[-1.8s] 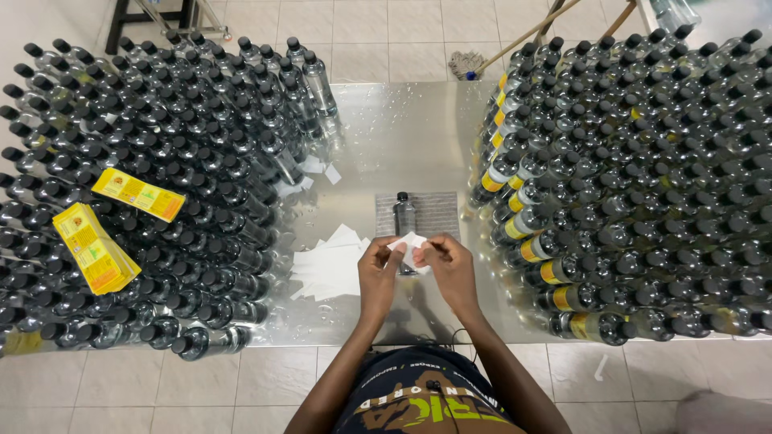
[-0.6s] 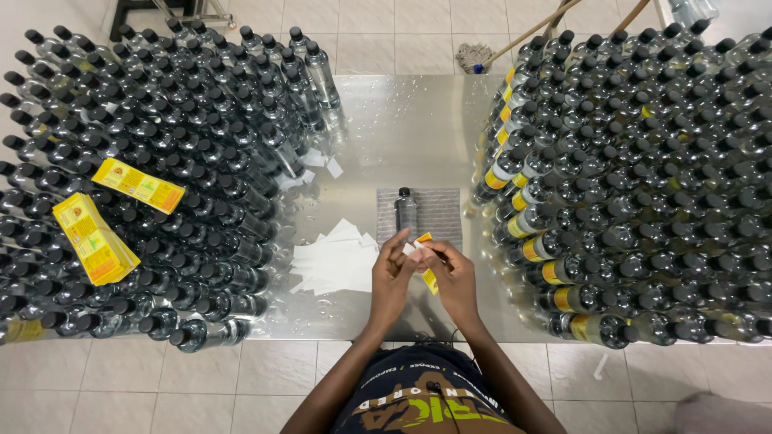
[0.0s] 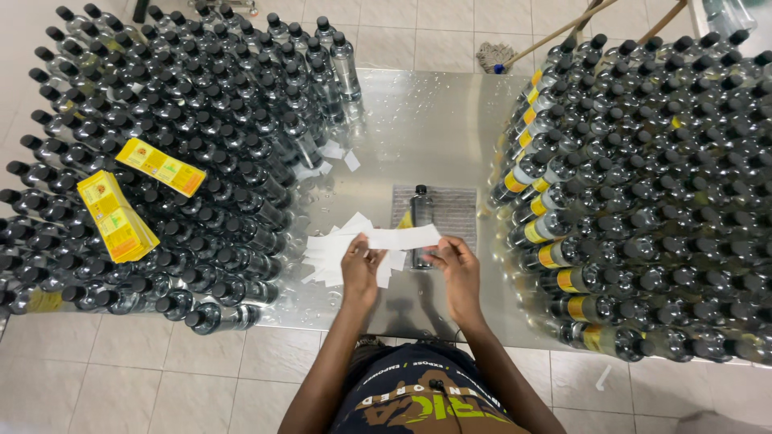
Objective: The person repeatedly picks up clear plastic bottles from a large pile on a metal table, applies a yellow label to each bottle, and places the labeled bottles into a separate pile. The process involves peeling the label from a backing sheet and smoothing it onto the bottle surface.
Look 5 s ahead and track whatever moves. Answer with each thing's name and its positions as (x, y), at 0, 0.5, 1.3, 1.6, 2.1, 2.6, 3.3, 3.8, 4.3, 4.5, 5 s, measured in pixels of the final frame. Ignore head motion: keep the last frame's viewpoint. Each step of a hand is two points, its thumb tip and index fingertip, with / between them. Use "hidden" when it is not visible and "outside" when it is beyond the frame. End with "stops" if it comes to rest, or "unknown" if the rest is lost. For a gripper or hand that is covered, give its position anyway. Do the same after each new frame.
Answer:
yellow label: (416, 231) (454, 222) (400, 249) (411, 244) (420, 236) (422, 232) (421, 228) (421, 230) (418, 230) (418, 230) (415, 237)
white backing sheet: (391, 239) (329, 247) stops
left hand: (363, 241)/(366, 235) (307, 254)/(287, 250) (390, 242)/(389, 246) (402, 241)/(399, 243) (412, 230)/(405, 235) (414, 227)/(409, 237) (416, 224)/(410, 232) (414, 225)/(407, 233) (413, 227)/(405, 233) (414, 227)/(407, 234) (363, 193)/(378, 182)
right hand: (442, 243)/(434, 239) (473, 226)/(470, 222) (447, 265)/(440, 250) (434, 284)/(440, 255) (435, 235)/(438, 236) (437, 229)/(440, 231) (437, 224)/(439, 228) (436, 224)/(439, 229) (432, 228)/(437, 231) (412, 237)/(455, 235) (429, 264)/(440, 229)

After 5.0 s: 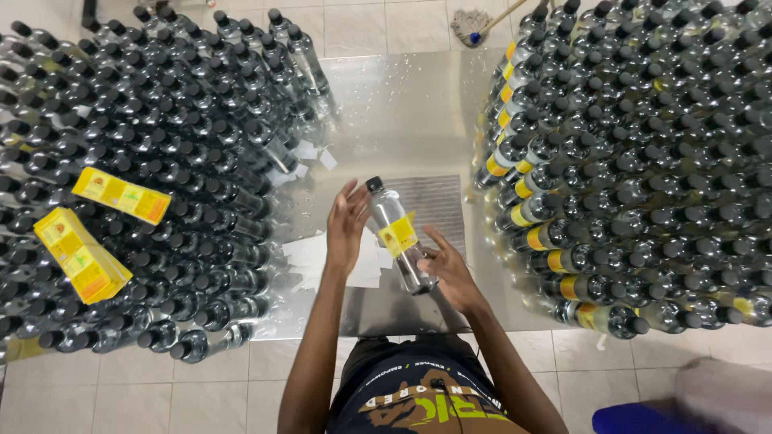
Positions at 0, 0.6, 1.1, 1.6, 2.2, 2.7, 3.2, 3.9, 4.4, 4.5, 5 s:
clear plastic bottle with black cap: (399, 236) (391, 295) (402, 298) (392, 277) (409, 265) (417, 259) (424, 259) (392, 254) (400, 248) (402, 248) (432, 261)
yellow label: (398, 235) (393, 280) (409, 283) (396, 267) (416, 260) (424, 255) (421, 249) (400, 256) (406, 254) (407, 255) (433, 268)
left hand: (338, 197)/(354, 181) (382, 211)/(394, 197) (396, 206)/(401, 193) (385, 194)/(384, 178) (392, 189)/(392, 174) (402, 181)/(404, 169) (344, 156)/(389, 160) (371, 200)/(389, 205) (347, 206)/(374, 203) (342, 212)/(377, 205) (455, 255)/(425, 202)
right hand: (414, 262)/(424, 223) (429, 224)/(413, 196) (421, 249)/(423, 183) (400, 254)/(425, 196) (398, 275)/(417, 236) (414, 267)/(421, 247) (454, 271)/(416, 281) (388, 289)/(405, 260) (396, 283)/(427, 246) (394, 285)/(427, 241) (419, 289)/(446, 243)

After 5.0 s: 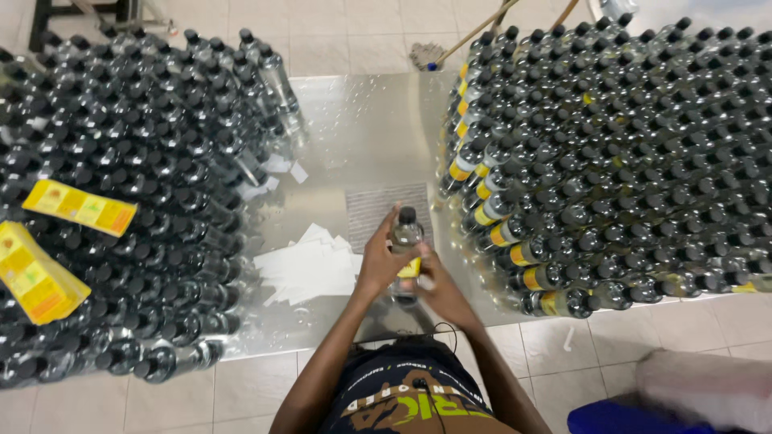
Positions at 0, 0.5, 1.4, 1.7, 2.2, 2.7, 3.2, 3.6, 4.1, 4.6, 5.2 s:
clear plastic bottle with black cap: (408, 257) (447, 235) (479, 200) stops
yellow label: (409, 265) (433, 242) (473, 205) stops
clear plastic bottle with black cap: (247, 165) (247, 165) (247, 165) (247, 165) (247, 165) (247, 165) (251, 162) (334, 190) (395, 230) (389, 228) (390, 219)
yellow label: hidden hidden (80, 211) (80, 211) (88, 210) (211, 288) (243, 311) (261, 301) (284, 253) (333, 238) (414, 244)
white backing sheet: hidden hidden hidden hidden hidden (221, 289) (251, 313) (267, 303) (288, 255) (334, 239) (411, 243)
left hand: (429, 249)/(398, 203) (457, 257)/(453, 193) (312, 298)/(318, 291) (238, 333)/(245, 319) (188, 351)/(202, 340) (208, 310)/(207, 303) (240, 319)/(239, 317) (252, 310)/(253, 308) (283, 269)/(274, 255) (328, 251)/(324, 243) (419, 278)/(420, 272)
right hand: (397, 286)/(419, 241) (453, 242)/(455, 220) (361, 200)/(360, 180) (200, 221)/(177, 221) (157, 223)/(138, 220) (215, 235)/(220, 239) (234, 166)/(257, 139) (335, 169)/(357, 157) (375, 211)/(395, 192) (388, 219)/(396, 198) (418, 261)/(423, 227)

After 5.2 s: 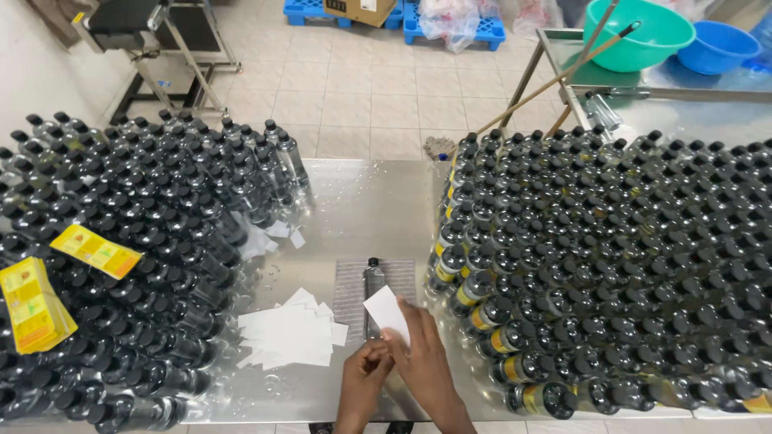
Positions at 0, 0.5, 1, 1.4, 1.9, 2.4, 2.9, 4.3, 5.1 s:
yellow label: (387, 316) (424, 310) (429, 317) (430, 322) (414, 329) (390, 325) (372, 311) (336, 301) (330, 307)
white backing sheet: (387, 316) (421, 308) (426, 315) (427, 321) (411, 332) (390, 329) (366, 308) (337, 295) (321, 294)
left hand: (394, 354)/(396, 348) (403, 313)/(398, 292) (414, 309)/(411, 299) (411, 312)/(409, 305) (407, 314)/(413, 309) (390, 306)/(393, 305) (345, 297)/(349, 295) (321, 286)/(330, 276) (301, 289)/(309, 287)
right hand: (389, 334)/(398, 299) (416, 327)/(433, 291) (424, 328)/(429, 297) (424, 330)/(426, 305) (419, 319)/(411, 305) (397, 309)/(394, 302) (396, 304)/(388, 302) (340, 285)/(341, 281) (338, 292)/(339, 285)

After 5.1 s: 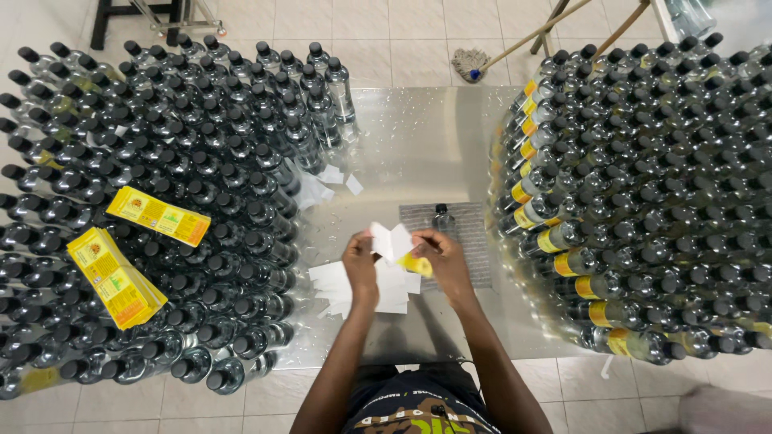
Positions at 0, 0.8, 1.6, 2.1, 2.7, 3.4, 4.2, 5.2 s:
clear plastic bottle with black cap: (443, 231) (443, 231) (443, 231) (443, 231) (443, 231) (443, 231) (451, 242) (476, 307)
yellow label: (414, 260) (415, 247) (443, 270) (445, 252) (443, 242) (442, 242) (443, 243) (456, 290)
white backing sheet: (388, 241) (341, 274) stops
left hand: (366, 237)/(375, 235) (372, 264)/(401, 263) (434, 265)/(427, 264) (430, 244)/(425, 249) (430, 238)/(426, 244) (432, 238)/(429, 245) (429, 242)/(424, 246) (443, 233)/(447, 204)
right hand: (416, 243)/(414, 235) (441, 261)/(426, 256) (477, 304)/(469, 269) (455, 244)/(459, 248) (452, 234)/(457, 239) (450, 234)/(456, 238) (436, 265)/(483, 249) (481, 260)/(462, 209)

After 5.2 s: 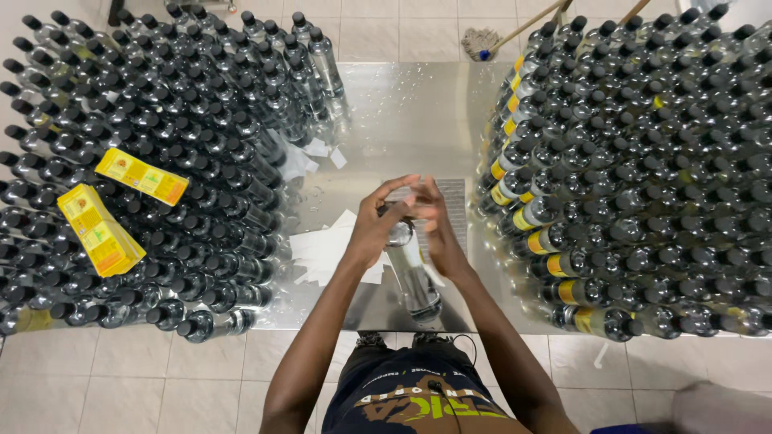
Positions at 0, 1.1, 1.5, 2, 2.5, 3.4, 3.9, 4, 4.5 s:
clear plastic bottle with black cap: (410, 263) (399, 236) (415, 255) (390, 239) (393, 235) (460, 138) (500, 60) (504, 60) (509, 56)
yellow label: (414, 256) (405, 239) (417, 249) (394, 242) (395, 238) (458, 142) (500, 60) (504, 60) (506, 58)
left hand: (402, 198)/(408, 170) (377, 176)/(376, 157) (365, 173)/(398, 169) (365, 196)/(386, 206) (344, 204)/(389, 192) (446, 213)/(407, 161) (361, 283)/(331, 265) (361, 276)/(333, 257) (321, 279)/(311, 260)
right hand: (435, 225)/(428, 178) (402, 253)/(418, 226) (429, 298)/(407, 288) (385, 283)/(399, 270) (380, 282)/(413, 240) (471, 124)/(473, 115) (509, 32)/(517, 23) (524, 30)/(519, 27) (395, 77)/(387, 46)

